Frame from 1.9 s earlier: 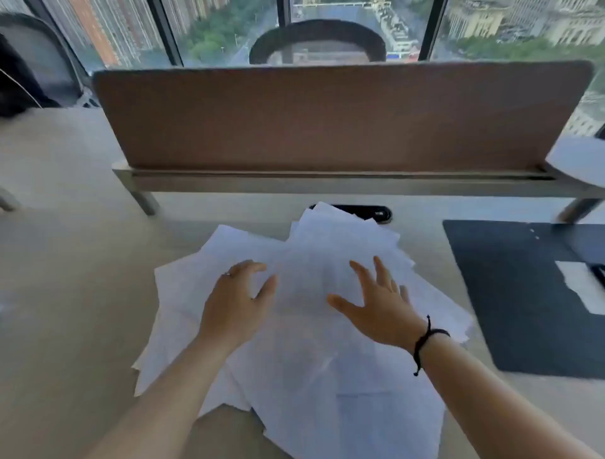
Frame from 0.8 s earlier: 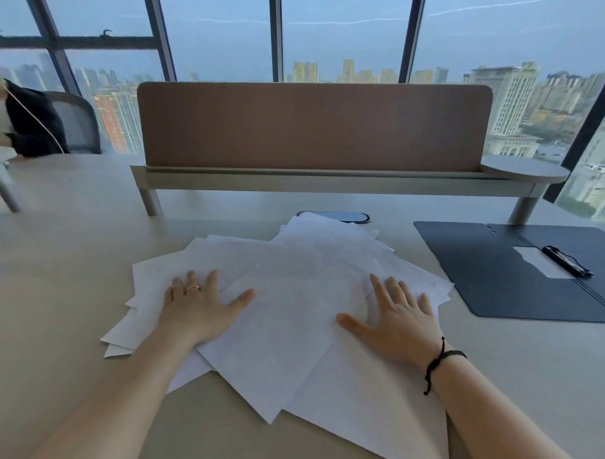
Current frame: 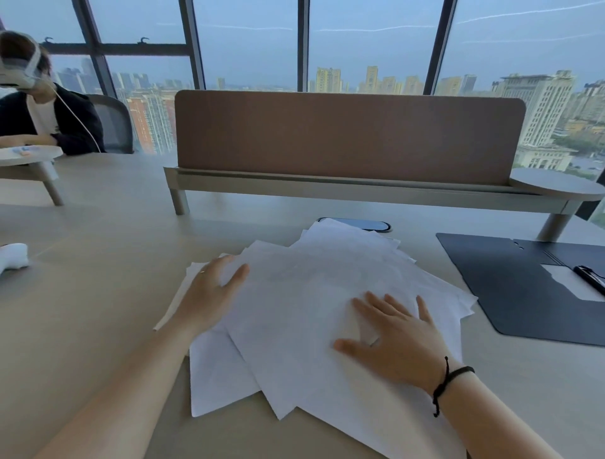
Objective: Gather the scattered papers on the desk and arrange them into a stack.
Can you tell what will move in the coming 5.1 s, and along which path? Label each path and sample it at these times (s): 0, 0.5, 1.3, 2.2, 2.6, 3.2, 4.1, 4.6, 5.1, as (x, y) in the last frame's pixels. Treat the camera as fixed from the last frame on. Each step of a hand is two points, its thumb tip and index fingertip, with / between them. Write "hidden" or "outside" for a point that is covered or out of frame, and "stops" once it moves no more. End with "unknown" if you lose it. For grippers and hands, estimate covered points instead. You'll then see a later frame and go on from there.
stack of white paper sheets: (317, 317) (318, 301) (315, 331) (344, 321) (337, 291) (325, 286) (321, 321) (323, 341) (326, 324)
left hand: (246, 268)/(235, 256) (241, 280)/(228, 270) (249, 282)/(238, 270) (255, 281)/(246, 263) (248, 268)/(241, 264) (238, 263)/(255, 260) (250, 276)/(255, 268) (248, 270)/(259, 271) (238, 266)/(254, 267)
right hand: (336, 338)/(351, 294) (255, 346)/(291, 332) (322, 293)/(356, 284) (406, 294)/(400, 294) (416, 287)/(407, 284) (389, 300)/(379, 286) (391, 283)/(380, 288) (391, 290)/(377, 291) (403, 275)/(392, 278)

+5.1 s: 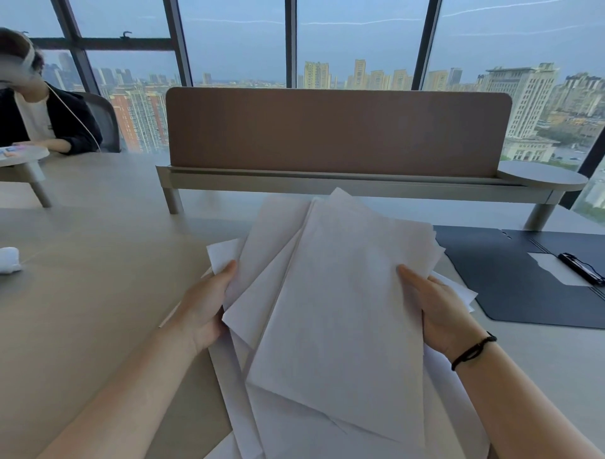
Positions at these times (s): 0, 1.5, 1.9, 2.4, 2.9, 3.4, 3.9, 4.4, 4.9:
stack of white paper sheets: (326, 317) (310, 316) (313, 322) (318, 329) (299, 334) (290, 326) (296, 339) (307, 308) (267, 266)
left hand: (237, 263)/(254, 264) (205, 249)/(215, 255) (192, 237)/(210, 254) (223, 261)/(225, 266) (234, 246)/(253, 253) (233, 269)/(233, 261) (247, 270)/(250, 266) (267, 284)/(271, 279) (224, 259)/(225, 256)
right hand: (399, 267)/(388, 270) (413, 257)/(401, 263) (408, 258)/(399, 261) (399, 262)/(394, 258) (336, 247)/(337, 236) (373, 254)/(393, 259) (336, 321)/(328, 311) (348, 287)/(343, 278) (379, 338)/(378, 337)

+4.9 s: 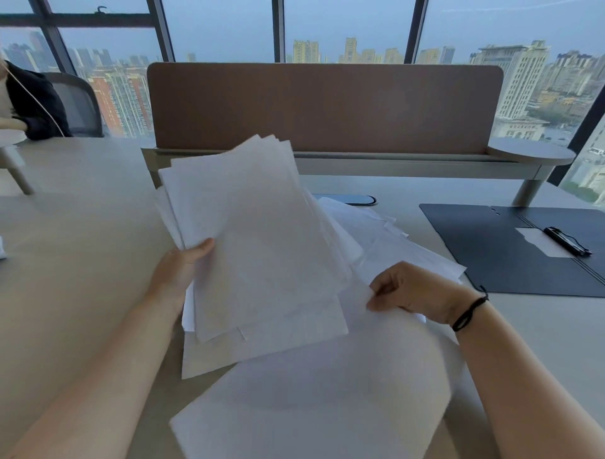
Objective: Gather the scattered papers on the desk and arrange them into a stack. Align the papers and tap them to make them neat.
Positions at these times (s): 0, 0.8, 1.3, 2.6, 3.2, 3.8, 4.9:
stack of white paper sheets: (260, 246) (281, 247) (282, 221) (312, 220) (309, 208) (228, 218) (244, 215)
left hand: (216, 240)/(217, 237) (218, 233)/(221, 231) (223, 201)/(210, 175) (248, 199)/(259, 226) (272, 237)/(278, 240) (208, 236)/(215, 238) (215, 226)/(230, 228)
right hand: (371, 311)/(370, 310) (339, 281)/(330, 270) (386, 221)/(353, 215) (386, 185)/(361, 203) (355, 235)/(351, 234) (377, 250)/(392, 247) (358, 265)/(385, 268)

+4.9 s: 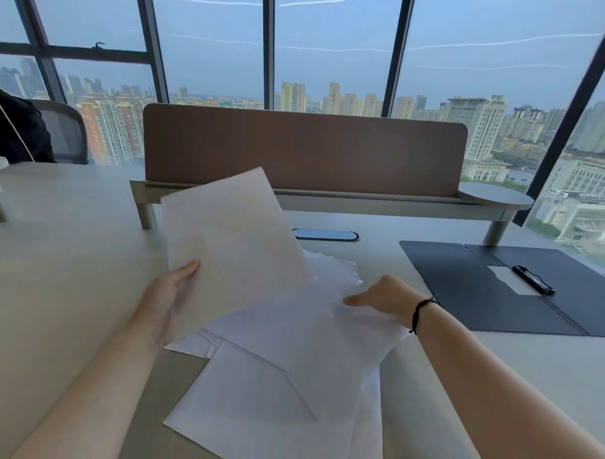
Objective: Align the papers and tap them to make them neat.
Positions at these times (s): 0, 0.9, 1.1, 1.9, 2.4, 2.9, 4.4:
stack of white paper sheets: (232, 251) (276, 304) (282, 311) (294, 295) (300, 283) (309, 262) (288, 212)
left hand: (202, 262)/(216, 264) (241, 286)/(250, 283) (250, 295)/(258, 288) (250, 284)/(252, 271) (255, 279)/(202, 227) (276, 249)/(271, 233) (233, 197)/(228, 185)
right hand: (342, 302)/(368, 305) (366, 298)/(356, 302) (362, 306)/(355, 305) (353, 320)/(343, 296) (353, 296)/(347, 288) (364, 261)/(361, 253) (391, 264)/(378, 267)

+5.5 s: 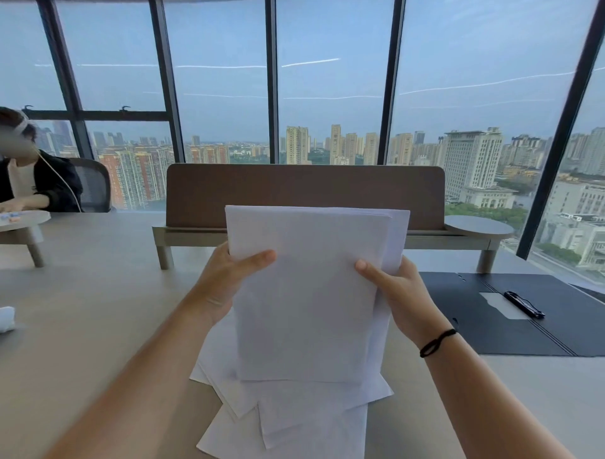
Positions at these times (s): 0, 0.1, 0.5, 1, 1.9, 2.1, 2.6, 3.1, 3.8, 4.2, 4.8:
stack of white paper sheets: (307, 293) (307, 294) (308, 297) (208, 293) (263, 314) (262, 319) (282, 334) (292, 360) (308, 286) (309, 297) (309, 293)
left hand: (275, 256)/(276, 239) (277, 271)/(278, 257) (281, 303)/(285, 287) (203, 311)/(216, 301) (239, 306)/(248, 310) (231, 310)/(237, 308) (245, 308)/(251, 309) (272, 323)/(274, 329) (278, 264)/(209, 206) (279, 277)/(278, 269) (266, 271)/(274, 258)
right hand: (359, 264)/(353, 247) (355, 266)/(350, 248) (342, 300)/(336, 286) (354, 307)/(366, 303) (341, 347)/(340, 299) (350, 339)/(363, 286) (351, 329)/(346, 336) (348, 328)/(342, 333) (348, 280)/(344, 266) (345, 248)/(348, 229) (368, 263)/(354, 259)

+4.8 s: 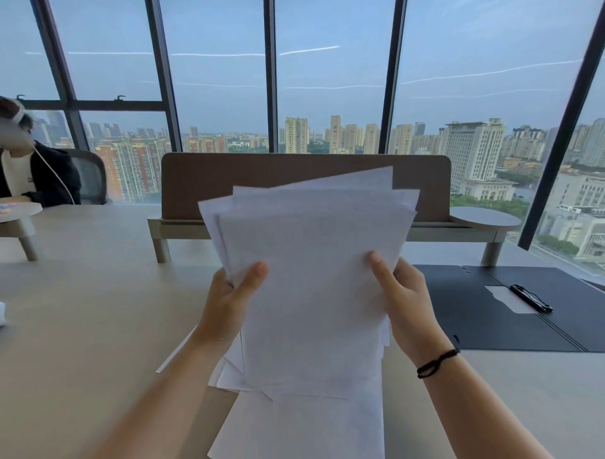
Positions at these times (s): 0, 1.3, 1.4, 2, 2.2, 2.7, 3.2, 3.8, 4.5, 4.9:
stack of white paper sheets: (312, 289) (224, 273) (232, 274) (223, 270) (242, 280) (262, 290) (221, 281) (254, 283) (288, 306) (301, 341)
left hand: (266, 265)/(274, 252) (211, 295)/(217, 306) (218, 295)/(223, 305) (213, 294)/(223, 296) (227, 300)/(241, 304) (238, 306)/(253, 312) (201, 302)/(217, 300) (235, 302)/(253, 305) (244, 300)/(259, 302) (274, 336)/(276, 333)
right hand: (375, 256)/(359, 252) (320, 350)/(354, 320) (321, 338)/(353, 316) (324, 351)/(358, 314) (317, 357)/(350, 328) (349, 298)/(361, 315) (372, 333)/(371, 329) (373, 314)/(371, 309) (353, 337)/(346, 323) (348, 329)/(340, 326)

